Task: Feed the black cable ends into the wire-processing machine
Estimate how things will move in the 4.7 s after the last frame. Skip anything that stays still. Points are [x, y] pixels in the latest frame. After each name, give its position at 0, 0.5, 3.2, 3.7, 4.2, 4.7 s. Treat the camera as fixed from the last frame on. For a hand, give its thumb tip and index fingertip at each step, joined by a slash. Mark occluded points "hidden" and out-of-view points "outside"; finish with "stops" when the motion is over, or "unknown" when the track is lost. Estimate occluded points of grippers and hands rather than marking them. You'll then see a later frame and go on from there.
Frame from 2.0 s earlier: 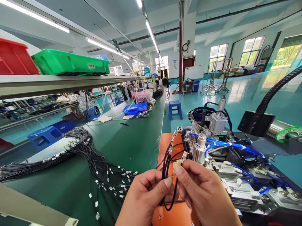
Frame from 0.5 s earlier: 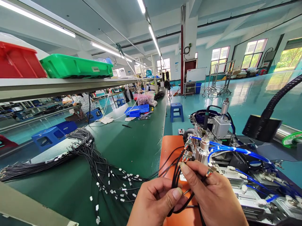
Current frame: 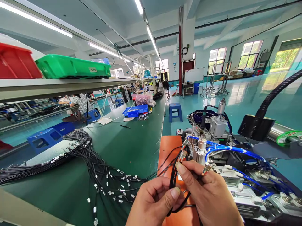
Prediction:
bunch of black cables with metal plugs: [174, 176] [174, 177] [157, 155] stops
left hand: [182, 190]/[183, 200] [185, 191]/[185, 205] outside outside outside outside

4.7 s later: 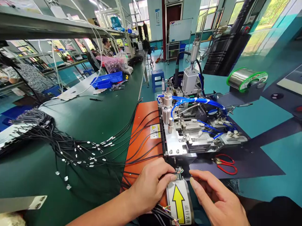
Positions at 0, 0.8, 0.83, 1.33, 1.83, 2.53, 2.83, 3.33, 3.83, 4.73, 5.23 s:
black cable with stripped end: [169, 176] [169, 174] [169, 174] [169, 173] [169, 174] [167, 171] [168, 170] [168, 171] [167, 171] [171, 168] [171, 168]
left hand: [174, 176]/[176, 179] [171, 175]/[174, 184] [171, 175]/[174, 184] [169, 176]/[173, 180] [170, 177]/[173, 184] [166, 170]/[169, 180] [167, 172]/[170, 180] [167, 173]/[169, 183] [165, 178]/[171, 170] [166, 171]/[172, 172] [165, 171]/[172, 171]
right hand: [192, 183]/[189, 175] [189, 180]/[180, 173] [190, 179]/[180, 173] [186, 179]/[184, 186] [188, 182]/[179, 175] [198, 175]/[198, 174] [177, 176]/[177, 168] [177, 168]/[176, 175] [180, 166]/[182, 178] [184, 164]/[184, 173] [183, 163]/[183, 173]

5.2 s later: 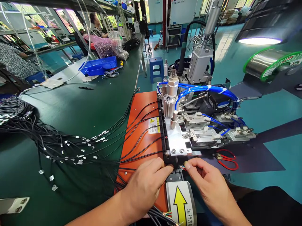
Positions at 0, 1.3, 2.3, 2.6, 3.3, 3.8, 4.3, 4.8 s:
right hand: [186, 162]/[185, 171] [186, 163]/[184, 173] [186, 164]/[184, 174] [187, 164]/[184, 172] [186, 172]/[185, 178] [186, 170]/[187, 176] [189, 167]/[184, 166] [186, 166]/[185, 171]

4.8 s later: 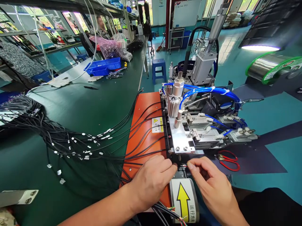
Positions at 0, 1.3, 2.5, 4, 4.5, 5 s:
bundle of black cables with stripped ends: [163, 211] hidden outside stops
black cable with stripped end: [176, 166] [156, 153] stops
black cable with stripped end: hidden hidden [185, 184] [182, 171] [185, 176] [191, 188]
left hand: [172, 173]/[178, 170] [149, 153]/[157, 153] [182, 187]/[186, 185] [179, 177]/[180, 181] [180, 181]/[181, 187] [192, 195]/[188, 196]

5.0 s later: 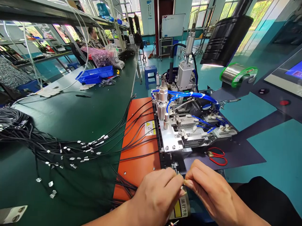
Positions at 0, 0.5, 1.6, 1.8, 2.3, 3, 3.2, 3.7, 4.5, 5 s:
black cable with stripped end: [180, 183] [181, 186] [180, 183] [179, 182] [178, 179] [178, 180] [178, 180] [176, 177] [171, 166] [171, 165]
left hand: [181, 188]/[179, 191] [177, 191]/[180, 195] [177, 189]/[181, 191] [176, 187]/[180, 189] [175, 185]/[178, 189] [175, 185]/[176, 193] [175, 185]/[176, 192] [174, 183]/[177, 186] [165, 173]/[172, 169] [164, 172]/[172, 169]
right hand: [189, 179]/[192, 190] [188, 179]/[193, 194] [193, 179]/[192, 187] [194, 178]/[193, 182] [186, 175]/[185, 186] [185, 175]/[184, 185] [185, 175]/[184, 186] [184, 174]/[183, 184] [179, 161]/[178, 167] [179, 161]/[178, 167]

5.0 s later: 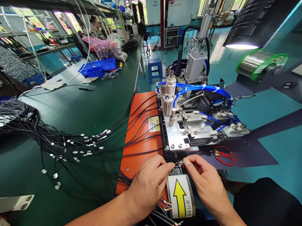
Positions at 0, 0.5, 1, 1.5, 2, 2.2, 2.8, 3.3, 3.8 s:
right hand: [184, 159]/[182, 165] [183, 160]/[182, 165] [184, 160]/[183, 165] [184, 159]/[183, 166] [185, 162]/[183, 166] [184, 167]/[183, 172] [185, 164]/[184, 172] [188, 162]/[184, 160] [186, 162]/[182, 160]

